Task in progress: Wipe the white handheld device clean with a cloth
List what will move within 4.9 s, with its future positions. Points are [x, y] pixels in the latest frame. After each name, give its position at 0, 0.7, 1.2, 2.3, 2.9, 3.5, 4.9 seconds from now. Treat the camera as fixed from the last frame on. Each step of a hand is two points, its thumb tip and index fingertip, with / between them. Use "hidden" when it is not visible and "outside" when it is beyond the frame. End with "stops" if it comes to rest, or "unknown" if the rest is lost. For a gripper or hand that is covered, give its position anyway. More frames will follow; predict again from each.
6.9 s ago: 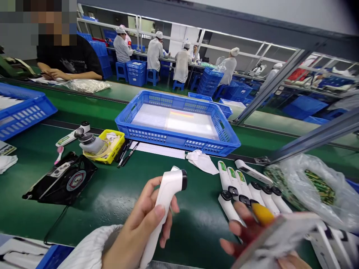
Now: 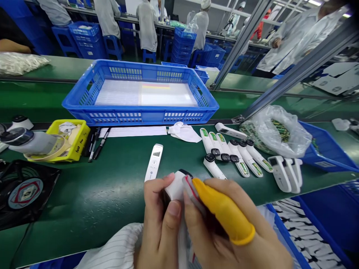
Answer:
white handheld thermometer with black tip: [182, 218] [178, 217] [173, 218] [178, 222] [179, 218] [176, 219] hidden
red and grey cleaning cloth: [197, 203] [190, 201] [246, 204] [194, 230] [196, 206] [222, 208] [193, 198]
left hand: [167, 191]/[166, 184] [166, 186]/[165, 180] [163, 180]/[168, 181] [166, 190]/[166, 182] [162, 183]/[168, 179] [164, 178]/[173, 178] unknown
right hand: [194, 200]/[197, 199] [193, 192]/[189, 196] [230, 205]/[218, 179] [195, 209]/[202, 199] [194, 203]/[188, 197] [208, 215]/[219, 179] [186, 201]/[192, 190]

